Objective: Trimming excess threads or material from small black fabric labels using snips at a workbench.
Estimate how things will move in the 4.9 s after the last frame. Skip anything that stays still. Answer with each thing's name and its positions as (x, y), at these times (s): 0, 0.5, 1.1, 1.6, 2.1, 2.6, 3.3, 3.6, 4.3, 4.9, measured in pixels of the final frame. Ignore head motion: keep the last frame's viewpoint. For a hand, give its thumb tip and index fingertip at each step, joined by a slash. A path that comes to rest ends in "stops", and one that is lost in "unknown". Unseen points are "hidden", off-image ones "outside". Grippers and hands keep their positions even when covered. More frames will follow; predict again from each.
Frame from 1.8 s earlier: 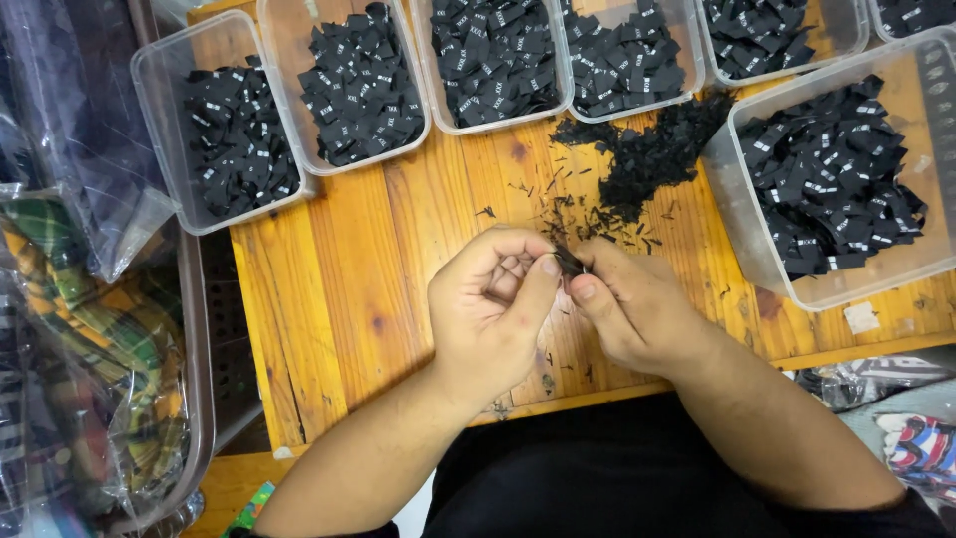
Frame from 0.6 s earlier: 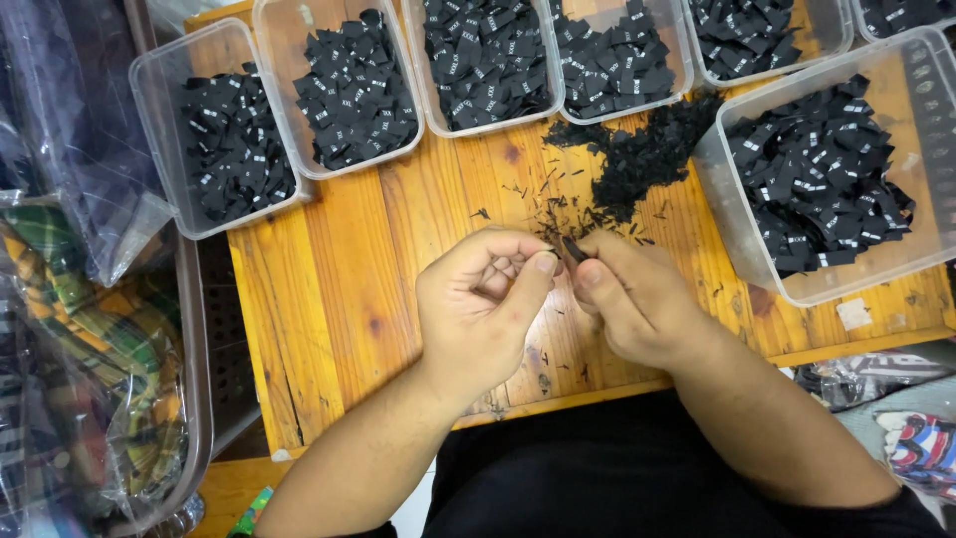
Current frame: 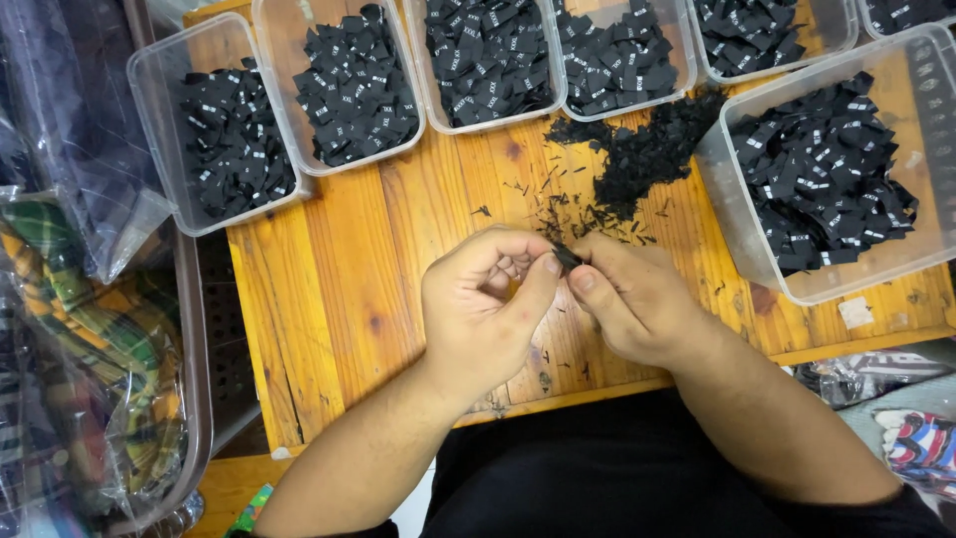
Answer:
black metal thread snips: (569, 262) (569, 259) (573, 254) (568, 263) (568, 262) (573, 254) (569, 258) (613, 238) (640, 233) (583, 257)
small black fabric label: (554, 254) (553, 253) (554, 251) (540, 249) (541, 248) (541, 246) (544, 245) (575, 255) (576, 256) (553, 251)
left hand: (553, 253)/(553, 247) (552, 253)/(556, 246) (551, 252)/(555, 245) (530, 251)/(550, 250) (530, 250)/(549, 248) (537, 247)/(553, 246) (534, 248)/(549, 244) (573, 261)/(573, 245) (577, 260)/(576, 241) (547, 253)/(556, 243)
right hand: (585, 254)/(570, 288) (583, 256)/(571, 287) (587, 256)/(572, 289) (574, 267)/(566, 279) (570, 267)/(562, 274) (580, 255)/(572, 270) (573, 257)/(568, 273) (619, 240)/(582, 245) (610, 249)/(593, 245) (594, 264)/(572, 258)

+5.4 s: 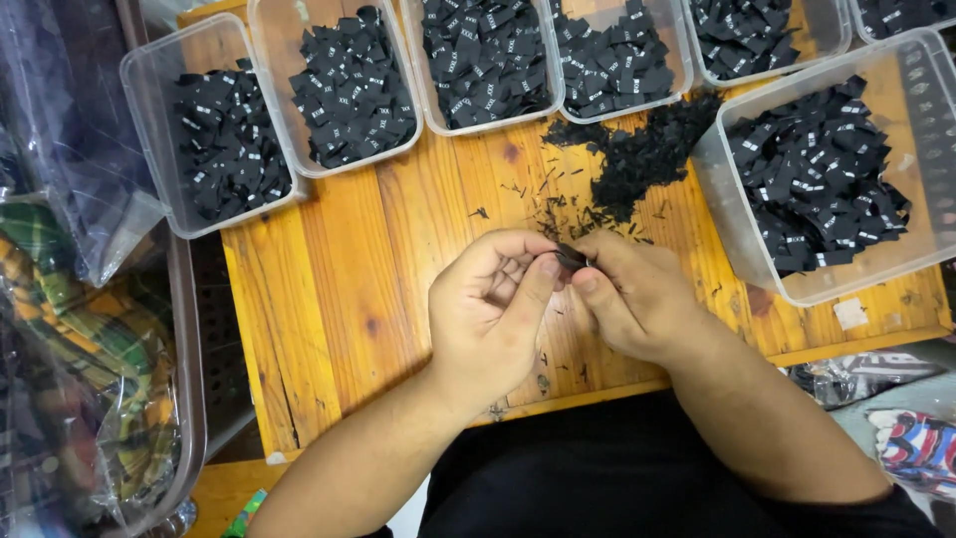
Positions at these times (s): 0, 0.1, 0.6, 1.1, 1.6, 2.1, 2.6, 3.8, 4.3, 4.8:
black metal thread snips: (578, 263) (578, 263) (578, 263) (583, 256) (638, 241) (642, 235) (619, 240) (640, 234) (634, 230) (628, 239)
small black fabric label: (556, 256) (556, 254) (554, 256) (555, 253) (580, 259) (580, 258) (566, 257) (578, 256) (578, 253) (560, 239)
left hand: (550, 259)/(556, 243) (550, 257)/(555, 241) (553, 260)/(554, 242) (553, 258)/(555, 244) (573, 260)/(590, 242) (559, 270)/(565, 210) (553, 254)/(530, 186) (574, 262)/(580, 243) (567, 256)/(570, 247) (552, 248)/(554, 233)
right hand: (587, 261)/(568, 267) (583, 262)/(569, 270) (584, 259)/(572, 270) (598, 254)/(576, 270) (590, 250)/(589, 230) (581, 257)/(581, 225) (580, 266)/(576, 254) (586, 257)/(585, 242) (587, 255)/(582, 243) (640, 211)/(585, 229)

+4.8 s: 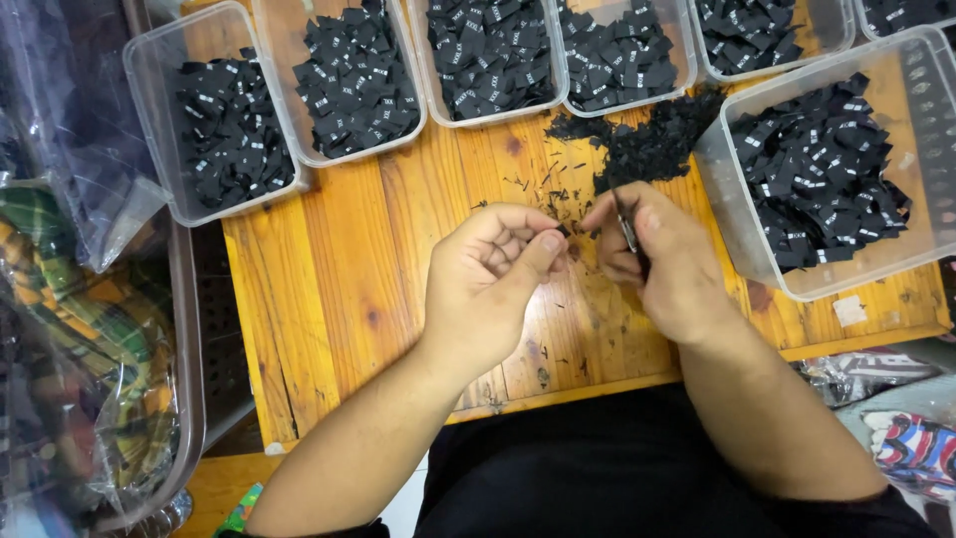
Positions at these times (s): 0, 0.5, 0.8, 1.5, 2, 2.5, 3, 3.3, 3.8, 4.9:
black metal thread snips: (629, 233) (590, 249) (589, 251) (591, 258) (589, 261) (596, 236) (583, 245) stops
small black fabric label: (562, 232) (559, 251) (558, 252) (563, 263) (561, 257) (551, 235) stops
left hand: (553, 240)/(555, 226) (545, 249)/(553, 243) (546, 248)/(553, 245) (555, 258)/(561, 252) (552, 260)/(557, 253) (543, 241)/(545, 229) (545, 236)/(546, 212) (548, 237)/(550, 222) stops
right hand: (642, 205)/(586, 222) (583, 263)/(561, 267) (584, 263)/(564, 267) (580, 266)/(566, 269) (576, 262)/(565, 268) (604, 240)/(575, 256) (589, 241)/(562, 257) (580, 250)/(566, 262) (583, 247)/(570, 269) (588, 241)/(571, 274)

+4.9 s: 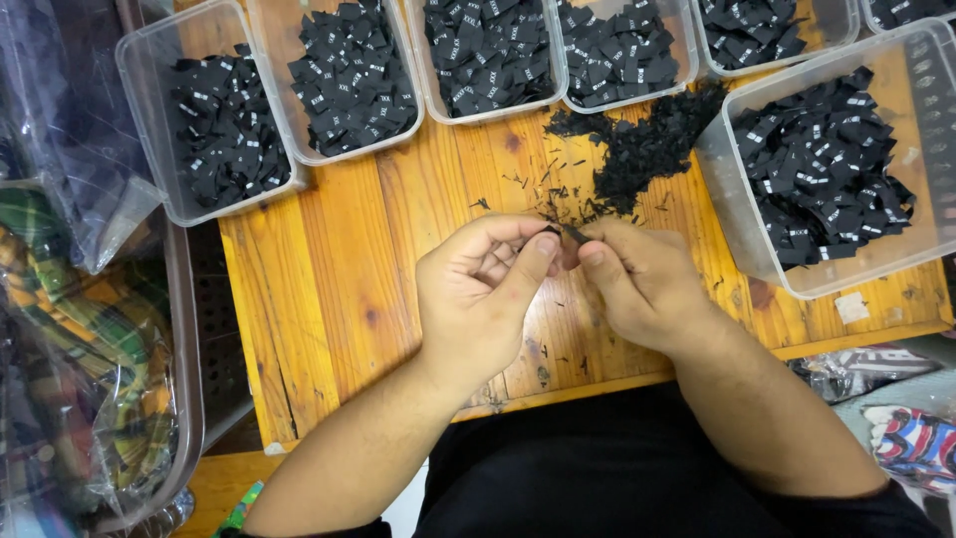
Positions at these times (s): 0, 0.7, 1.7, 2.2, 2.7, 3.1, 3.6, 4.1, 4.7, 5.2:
black metal thread snips: (581, 241) (638, 227) (649, 215) (639, 233) (633, 315) outside outside outside (925, 149) (835, 205)
small black fabric label: (550, 230) (576, 251) (574, 223) (460, 103) hidden hidden hidden hidden hidden hidden
left hand: (551, 240)/(549, 223) (576, 260)/(587, 207) (553, 226)/(543, 196) (485, 86)/(481, 76) (536, 146)/(500, 199) (622, 233)/(650, 180) (649, 248)/(693, 204) (653, 244)/(690, 210) (662, 247)/(691, 218) (666, 248)/(701, 218)
right hand: (590, 239)/(573, 272) (589, 234)/(590, 227) (601, 215)/(597, 207) (594, 232)/(606, 188) (597, 302)/(591, 298) (927, 153)/(907, 129) outside (816, 173)/(774, 127) (886, 165)/(862, 161) (830, 219)/(836, 229)

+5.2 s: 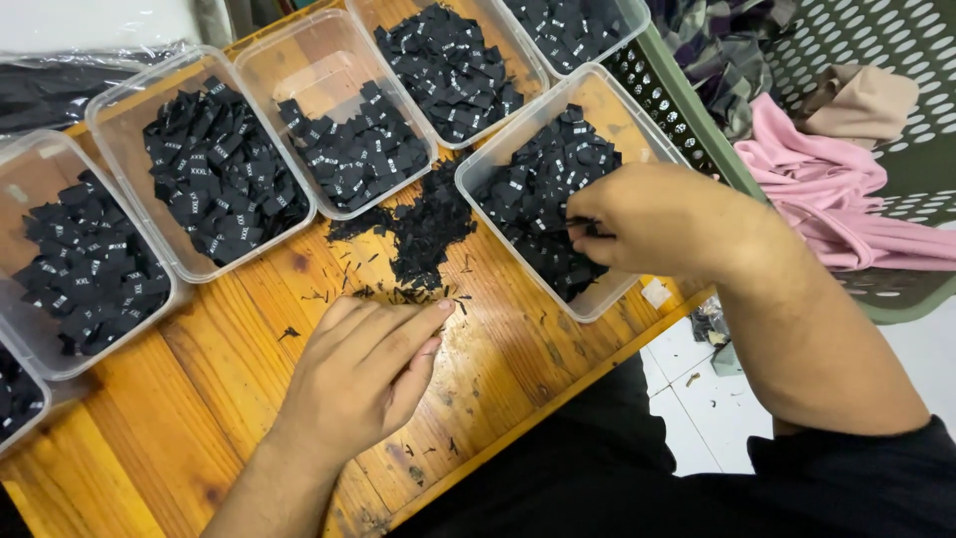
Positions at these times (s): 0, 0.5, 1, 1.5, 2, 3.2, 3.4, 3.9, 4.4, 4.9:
black metal thread snips: (589, 227) (562, 461) (479, 460) (470, 351) (477, 316) (455, 335) stops
small black fabric label: hidden (488, 361) (421, 371) (392, 341) (405, 348) (407, 339) stops
left hand: (436, 339)/(448, 305) (425, 378)/(444, 349) (419, 396)/(401, 352) (387, 347)/(366, 321) (394, 353)/(376, 316) (400, 344)/(404, 332) (397, 346)/(401, 334) (394, 347)/(399, 339) stops
right hand: (588, 241)/(599, 246) (489, 367)/(605, 393) (443, 409)/(427, 390) (472, 349)/(469, 334) (451, 337)/(440, 313) (457, 343)/(447, 322) (450, 347)/(443, 324) (450, 345)/(441, 327) stops

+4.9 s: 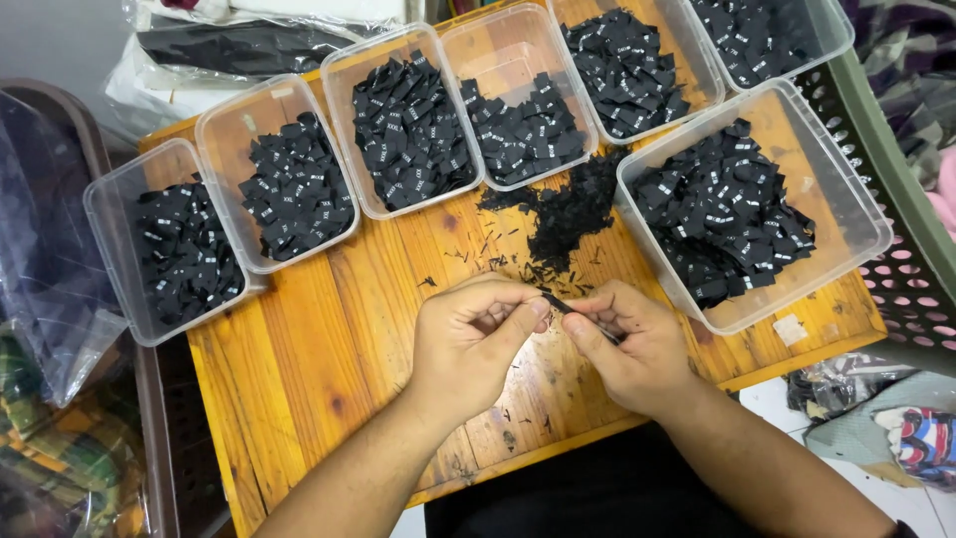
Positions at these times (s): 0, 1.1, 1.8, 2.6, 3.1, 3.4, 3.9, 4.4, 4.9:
black metal thread snips: (580, 317) (607, 306) (583, 315) (581, 315) (582, 315) (583, 315) (580, 314) (587, 293) (582, 298)
small black fabric label: (548, 299) (546, 305) (533, 285) (548, 294) (550, 295) (549, 295) (548, 295) (536, 286) (525, 271)
left hand: (540, 304)/(549, 302) (538, 312)/(541, 301) (521, 292)/(529, 280) (541, 298)/(546, 292) (542, 301)/(546, 294) (540, 301)/(545, 294) (541, 299)/(546, 296) (515, 292)/(532, 271) (516, 285)/(510, 245)
right hand: (570, 317)/(565, 304) (585, 310)/(571, 292) (570, 314)/(566, 292) (570, 309)/(564, 288) (567, 310)/(560, 292) (565, 311)/(561, 295) (566, 307)/(563, 296) (591, 297)/(576, 279) (589, 303)/(576, 285)

